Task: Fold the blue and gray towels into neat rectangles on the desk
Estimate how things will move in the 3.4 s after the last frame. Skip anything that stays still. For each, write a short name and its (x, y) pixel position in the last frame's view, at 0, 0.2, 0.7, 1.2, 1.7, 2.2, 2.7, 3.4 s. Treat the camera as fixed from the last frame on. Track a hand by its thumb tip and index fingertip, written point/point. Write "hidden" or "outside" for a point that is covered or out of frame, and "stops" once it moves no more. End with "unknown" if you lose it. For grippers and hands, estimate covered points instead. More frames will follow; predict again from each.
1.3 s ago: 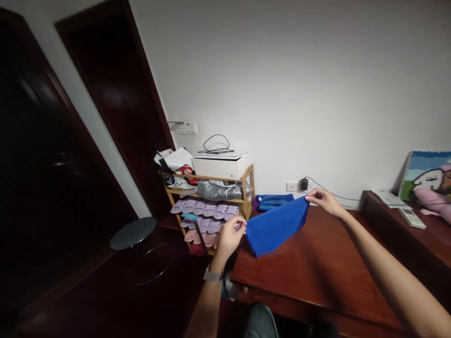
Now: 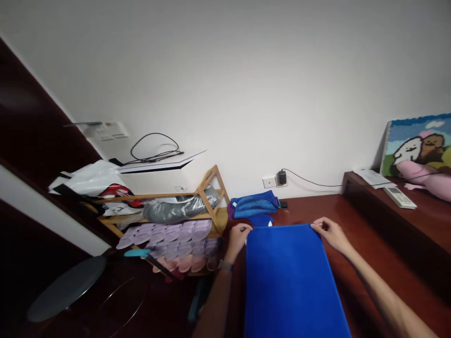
blue towel: (290, 286) (288, 278) (290, 273) (289, 275) (291, 287) (289, 293) (293, 287) (290, 291)
left hand: (249, 229)/(252, 231) (253, 239)/(257, 236) (273, 238)/(274, 230) (274, 243)/(271, 232) (273, 264)/(273, 255) (262, 289)/(258, 271) (282, 254)/(282, 241) (263, 253)/(261, 240)
right hand: (311, 224)/(313, 227) (303, 232)/(303, 234) (299, 226)/(298, 222) (291, 233)/(291, 224) (307, 280)/(315, 267) (301, 260)/(300, 246) (305, 250)/(306, 239) (307, 252)/(306, 240)

